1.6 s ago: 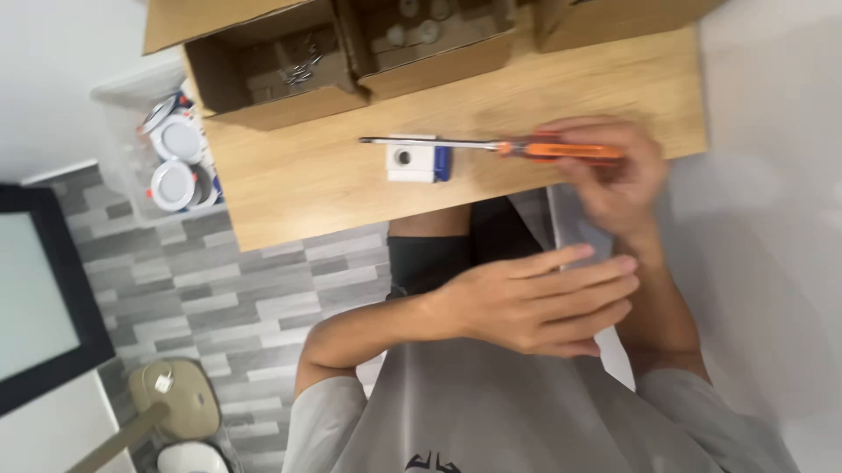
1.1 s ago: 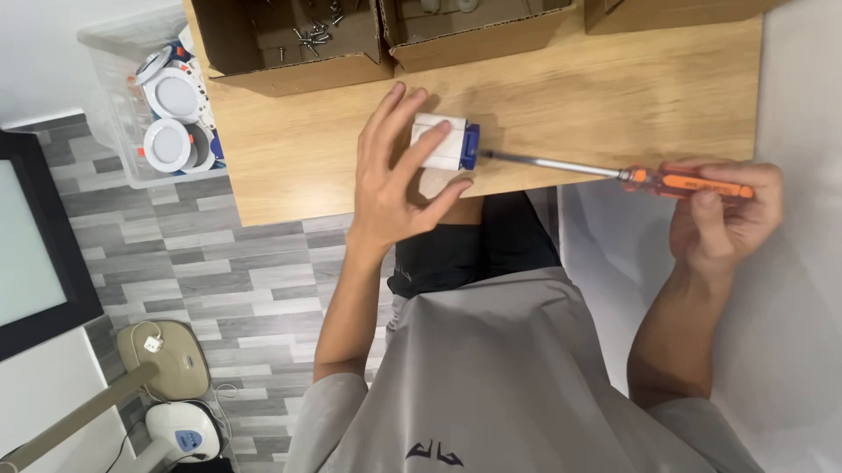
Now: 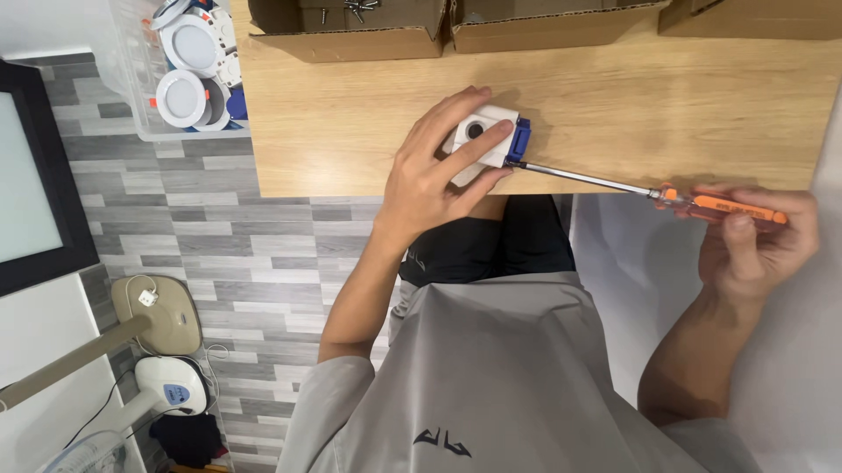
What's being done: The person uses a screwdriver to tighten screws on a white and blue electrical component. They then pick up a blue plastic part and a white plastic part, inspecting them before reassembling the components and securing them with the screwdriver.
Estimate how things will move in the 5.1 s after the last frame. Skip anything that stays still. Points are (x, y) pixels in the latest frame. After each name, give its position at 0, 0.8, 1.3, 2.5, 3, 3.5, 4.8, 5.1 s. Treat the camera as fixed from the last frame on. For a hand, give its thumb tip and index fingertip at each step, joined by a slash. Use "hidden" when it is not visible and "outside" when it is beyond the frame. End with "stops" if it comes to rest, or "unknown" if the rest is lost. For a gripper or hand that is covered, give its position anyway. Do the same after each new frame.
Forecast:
right hand: (738, 213)/(745, 199) (698, 210)/(721, 201) (722, 197)/(697, 192) (696, 227)/(709, 190) (684, 204)/(700, 192) (704, 204)/(700, 193) (701, 205)/(693, 198) (683, 222)/(703, 219)

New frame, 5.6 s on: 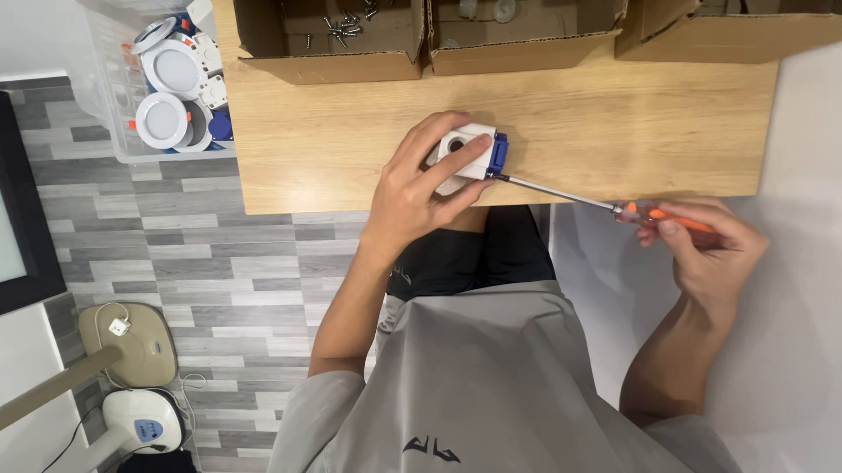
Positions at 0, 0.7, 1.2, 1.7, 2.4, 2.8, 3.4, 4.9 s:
orange-handled screwdriver: (614, 208) (616, 208) (616, 208) (618, 207) (618, 207) (615, 208) (625, 207) (673, 224)
left hand: (492, 174)/(485, 143) (493, 173)/(486, 142) (494, 172)/(486, 143) (493, 174)/(485, 142) (494, 172)/(487, 141) (495, 173)/(488, 142) (508, 180)/(507, 175) (510, 188)/(491, 127)
right hand: (662, 218)/(662, 207) (660, 218)/(661, 208) (684, 208)/(662, 205) (653, 230)/(672, 224) (650, 232)/(672, 225) (663, 220)/(665, 211) (671, 229)/(681, 224) (744, 258)/(745, 254)

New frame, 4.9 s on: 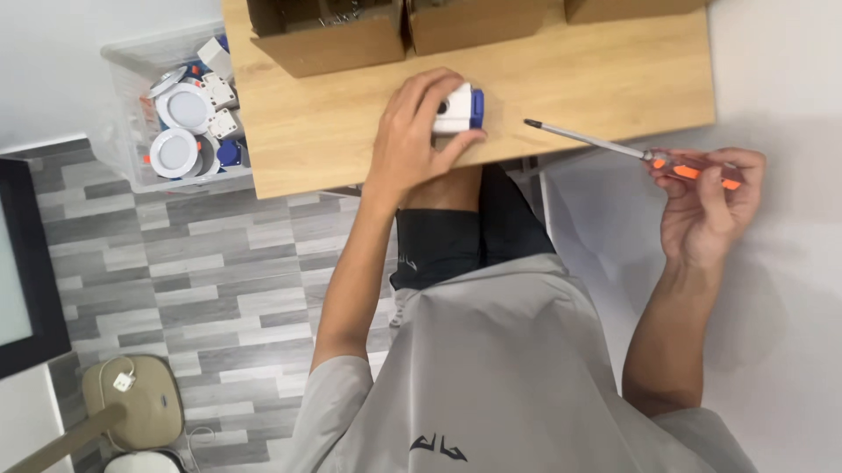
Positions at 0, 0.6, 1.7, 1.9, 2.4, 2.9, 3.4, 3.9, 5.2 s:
orange-handled screwdriver: (642, 155) (705, 258) (607, 150) (603, 153) (593, 145) (589, 142) (589, 132) (590, 140) (589, 141)
left hand: (486, 137)/(460, 86) (469, 130)/(447, 110) (489, 132)/(478, 102) stops
right hand: (710, 167)/(713, 166) (783, 287)/(785, 272) (675, 145)/(683, 140) (670, 147)/(679, 143) (655, 138)/(665, 133) (646, 128)/(642, 130) (634, 148)/(647, 127) (633, 148)/(644, 137) (633, 145)/(641, 127)

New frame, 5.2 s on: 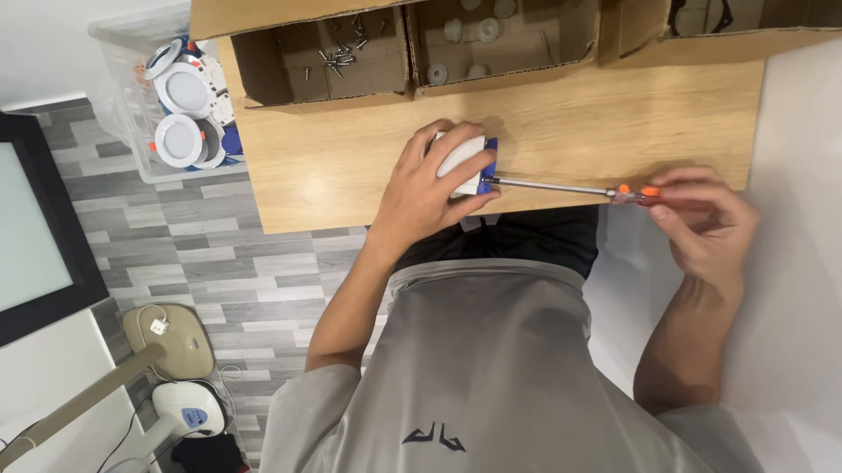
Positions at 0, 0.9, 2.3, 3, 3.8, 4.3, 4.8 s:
right hand: (653, 207)/(666, 189) (664, 186)/(651, 197) (665, 203)/(653, 200) (659, 199)/(651, 195) (655, 211)/(673, 195) (659, 205)/(656, 199) (654, 204)/(650, 198)

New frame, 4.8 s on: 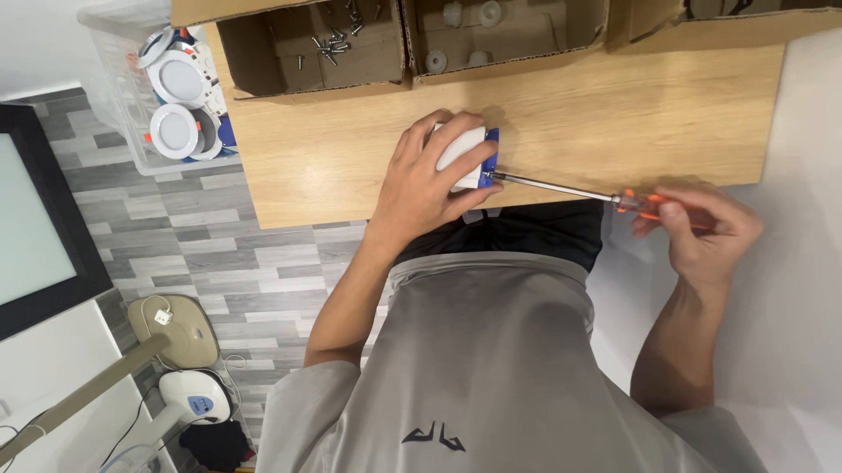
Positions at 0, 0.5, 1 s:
orange-handled screwdriver: (612, 198) (617, 194) (645, 192)
left hand: (503, 180)/(490, 148) (504, 189)/(494, 148) (480, 151)/(472, 148)
right hand: (661, 200)/(657, 193) (655, 213)/(672, 208) (689, 214)/(709, 212)

